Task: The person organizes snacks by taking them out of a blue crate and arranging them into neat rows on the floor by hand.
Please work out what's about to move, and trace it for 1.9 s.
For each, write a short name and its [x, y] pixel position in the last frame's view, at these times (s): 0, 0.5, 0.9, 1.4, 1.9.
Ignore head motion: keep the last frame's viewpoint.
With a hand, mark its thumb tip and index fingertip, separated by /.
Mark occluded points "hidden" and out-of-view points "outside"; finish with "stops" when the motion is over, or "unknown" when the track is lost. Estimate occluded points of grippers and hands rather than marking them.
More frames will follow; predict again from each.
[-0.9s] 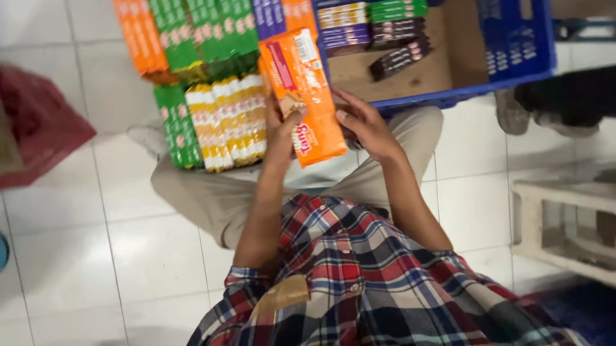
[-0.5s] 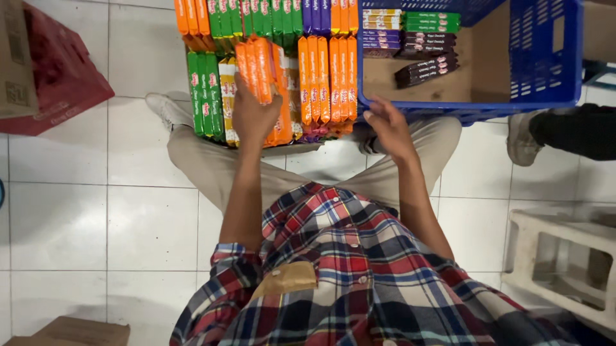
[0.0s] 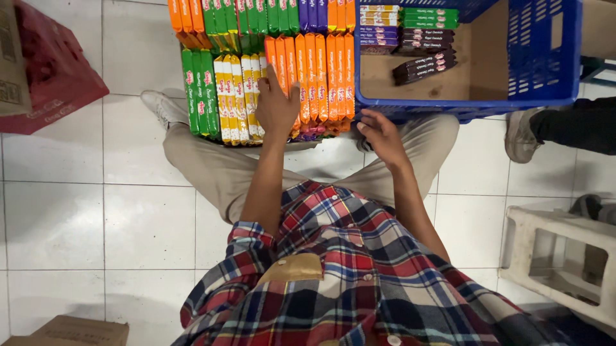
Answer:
bunch of dark brown wafer packs: [424, 67] [424, 67] [424, 67] [424, 67] [420, 79]
left hand: [295, 82]/[268, 65] [309, 84]/[294, 62] [393, 100]/[388, 97] [391, 90]/[380, 101] [387, 96]/[378, 100]
right hand: [360, 125]/[361, 111] [366, 114]/[373, 101] [420, 94]/[426, 95] [420, 65]/[428, 62] [412, 71]/[425, 72]

